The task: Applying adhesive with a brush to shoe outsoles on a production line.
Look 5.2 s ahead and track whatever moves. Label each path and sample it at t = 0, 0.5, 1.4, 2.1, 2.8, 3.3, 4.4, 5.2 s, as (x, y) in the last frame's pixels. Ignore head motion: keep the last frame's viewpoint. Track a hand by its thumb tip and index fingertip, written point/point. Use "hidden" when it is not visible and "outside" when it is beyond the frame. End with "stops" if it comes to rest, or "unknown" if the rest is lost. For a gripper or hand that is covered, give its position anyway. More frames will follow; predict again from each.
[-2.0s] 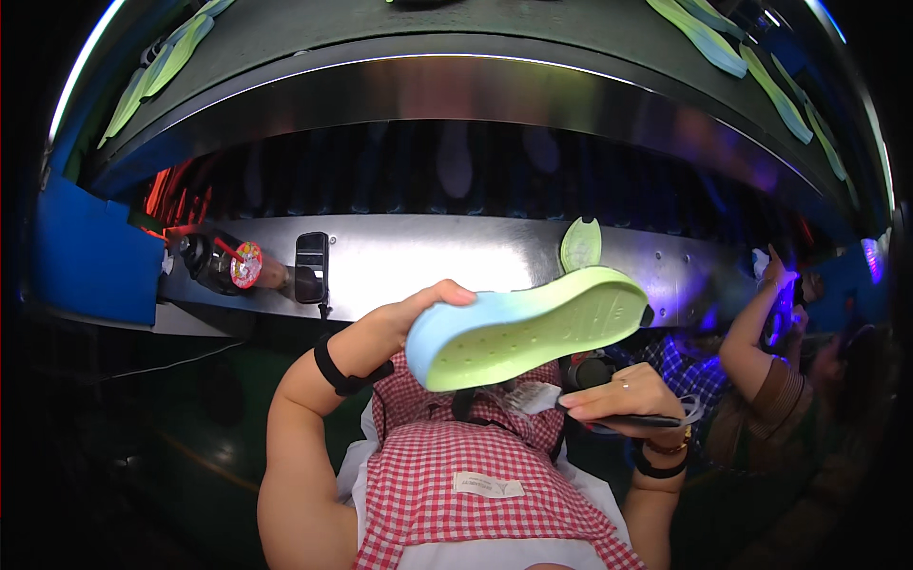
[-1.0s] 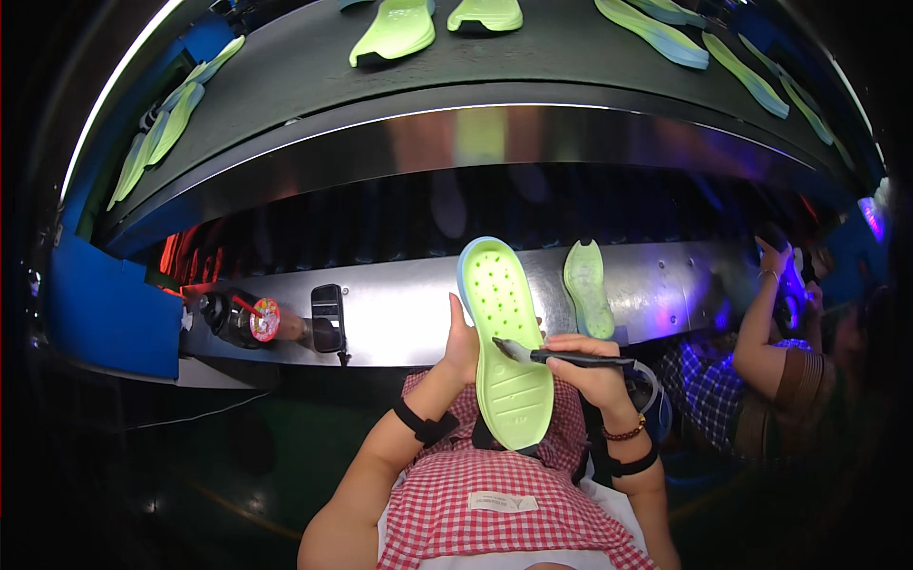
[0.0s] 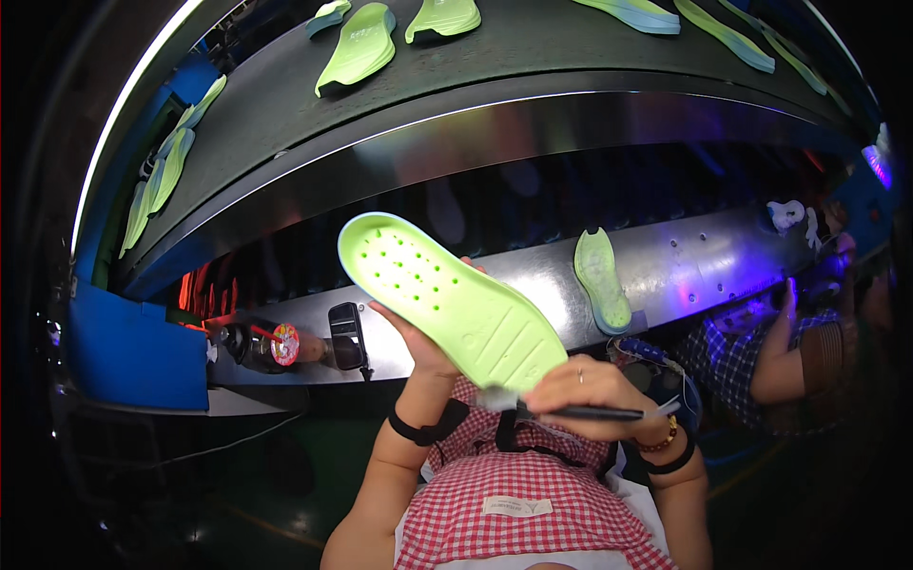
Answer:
black-handled glue brush: (559, 409) (581, 368) (558, 392) (579, 414) (614, 368) (592, 360) (663, 333) (614, 307)
green and blue shoe sole: (456, 309) (433, 279) (477, 214) (580, 307) (553, 336) (560, 311) (556, 162) (530, 0)
green and blue shoe sole: (444, 19) (444, 19) (444, 19) (444, 19) (444, 19) (444, 19) (444, 19) (410, 14)
left hand: (372, 303)/(439, 250) (340, 267)/(425, 212) (420, 295)/(476, 252) (504, 300)/(542, 306) (502, 321)/(523, 336) (497, 315)/(527, 317) (467, 201)/(524, 183) (413, 50)/(353, 56)
right hand: (547, 420)/(539, 407) (581, 388)/(572, 368) (550, 400)/(541, 382) (580, 419)/(558, 412) (614, 376)/(597, 369) (597, 368)/(582, 347) (717, 337)/(680, 334) (659, 306)/(630, 306)

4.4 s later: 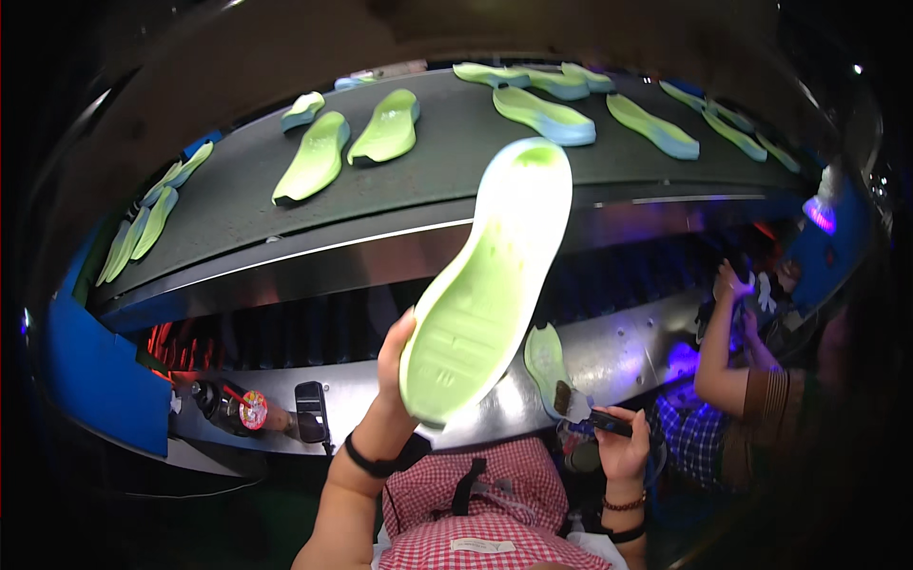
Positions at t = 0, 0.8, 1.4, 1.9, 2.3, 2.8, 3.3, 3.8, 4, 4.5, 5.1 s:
black-handled glue brush: (592, 415) (552, 395) (554, 399) (552, 400) (560, 401) (550, 398) (541, 396) (578, 389) (577, 394) (582, 402) (570, 394)
green and blue shoe sole: (488, 282) (479, 123) stops
green and blue shoe sole: (544, 117) (544, 117) (544, 117) (544, 117) (544, 117) (544, 117) (544, 117) (544, 117) (525, 107) (596, 157) (511, 394)
green and blue shoe sole: (385, 128) (383, 129) (382, 141) (438, 130) (424, 123) (405, 129) stops
green and blue shoe sole: (312, 158) (312, 158) (312, 158) (312, 158) (312, 158) (289, 162) (333, 142) stops
left hand: (416, 311)/(464, 296) (383, 162)/(332, 158) (392, 159)/(341, 145) (458, 164)/(400, 145) (437, 147)/(377, 131) (293, 199)/(233, 187) (331, 180)/(286, 162) (579, 196)/(554, 156) (584, 160)/(553, 117) (580, 176)/(565, 166) (474, 383)/(518, 384)
right hand: (644, 413)/(607, 414) (595, 391)/(567, 393) (587, 394)/(565, 392) (592, 394)/(566, 396) (593, 399)/(568, 398) (589, 391)/(564, 393) (581, 391)/(556, 392) (593, 389)/(579, 381) (577, 402)/(578, 387) (574, 405)/(574, 395) (569, 397)/(569, 387)

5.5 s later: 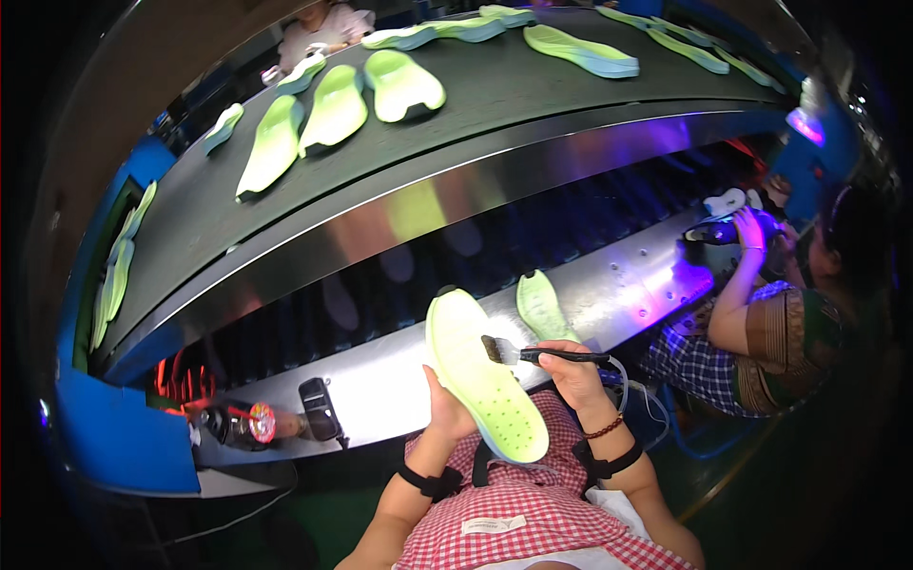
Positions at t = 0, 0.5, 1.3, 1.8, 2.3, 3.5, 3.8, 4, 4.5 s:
black-handled glue brush: (542, 355) (512, 343) (511, 344) (520, 397) (524, 426) (519, 412) (524, 419) (547, 439) (563, 426)
green and blue shoe sole: (485, 378) (485, 385) (480, 381) (459, 364) (392, 348) (488, 287) (520, 321) (516, 341) (501, 378)
left hand: (422, 365)/(479, 348) (430, 372)/(486, 354) (423, 360)/(482, 342) (400, 360)/(452, 329) (334, 379)/(393, 311) (416, 379)/(459, 347) (439, 377)/(477, 362) (441, 374)/(476, 369) (424, 373)/(464, 369)
right hand: (545, 360)/(539, 346) (508, 350)/(504, 335) (500, 365)/(493, 348) (509, 409)/(494, 394) (522, 430)/(509, 417) (520, 431)/(505, 417) (528, 433)/(513, 423) (546, 453)/(525, 447) (568, 432)/(552, 426)

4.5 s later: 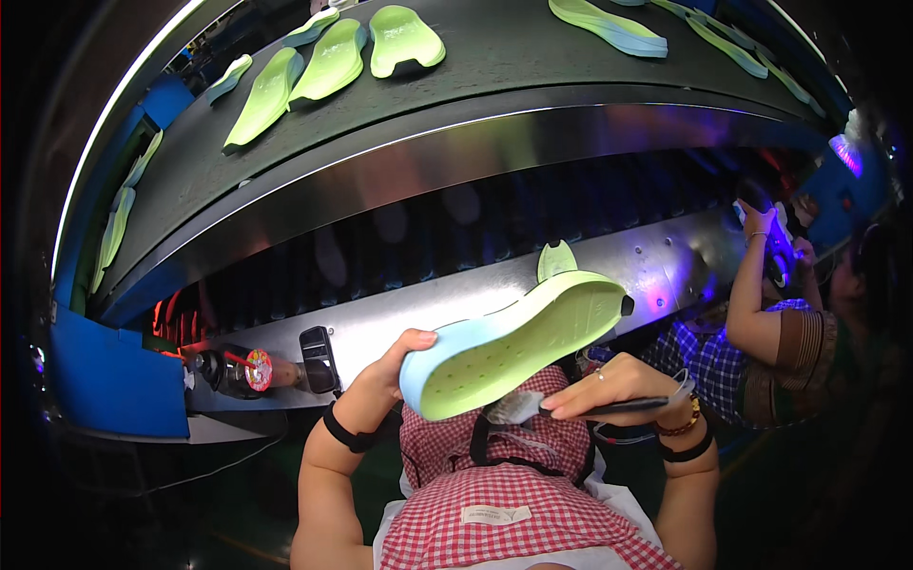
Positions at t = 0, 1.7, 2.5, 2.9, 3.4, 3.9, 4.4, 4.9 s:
black-handled glue brush: (573, 409) (536, 359) (534, 366) (532, 361) stops
green and blue shoe sole: (514, 346) (489, 355) (495, 359) (491, 356) (490, 352) (487, 355) (484, 356) (490, 344)
left hand: (430, 331)/(473, 332) (437, 318)/(481, 308) (442, 326)/(489, 315) (435, 324)/(485, 310) (436, 318)/(484, 306) (432, 322)/(473, 308) (433, 325)/(474, 312) unknown
right hand: (578, 416)/(563, 407) (526, 366)/(522, 354) (524, 373)/(524, 363) (521, 368)/(518, 356) stops

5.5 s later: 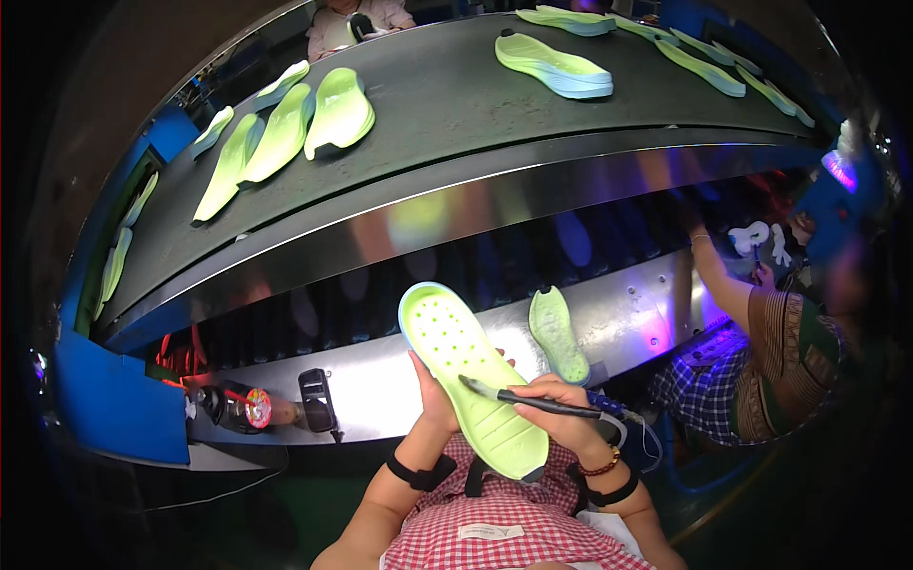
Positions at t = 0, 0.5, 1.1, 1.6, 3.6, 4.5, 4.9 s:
black-handled glue brush: (528, 400) (521, 388) (499, 406) (535, 382) (555, 403) (542, 407) (539, 405)
green and blue shoe sole: (472, 380) (467, 373) (469, 370) (483, 374) (434, 343) (430, 358) (432, 355)
left hand: (406, 350)/(479, 332) (399, 361)/(453, 328) (406, 361)/(450, 330) (414, 354)/(478, 319) (352, 350)/(412, 295) (360, 362)/(416, 322) (361, 357)/(413, 320)
right hand: (519, 410)/(515, 392) (511, 397)/(508, 379) (496, 415)/(490, 400) (525, 389)/(520, 371) (544, 419)/(536, 401) (535, 417)/(530, 400) (533, 413)/(528, 397)

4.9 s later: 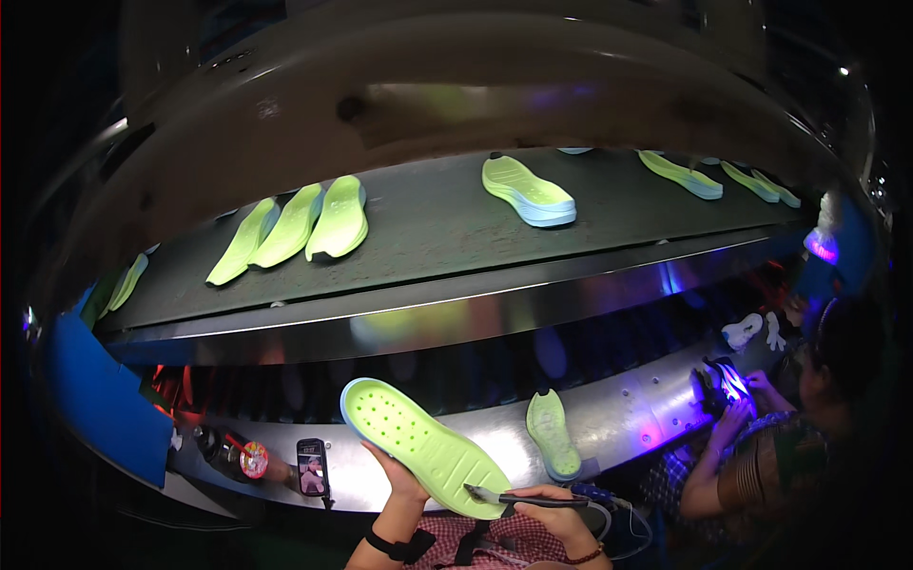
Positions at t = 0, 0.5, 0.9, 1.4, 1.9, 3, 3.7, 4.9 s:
right hand: (517, 507)/(513, 493) (513, 508)/(509, 495) (510, 504)/(504, 492) (504, 505)/(500, 493) (503, 505)/(497, 493) (500, 503)/(494, 491) (505, 504)/(499, 492) (510, 494)/(503, 484)

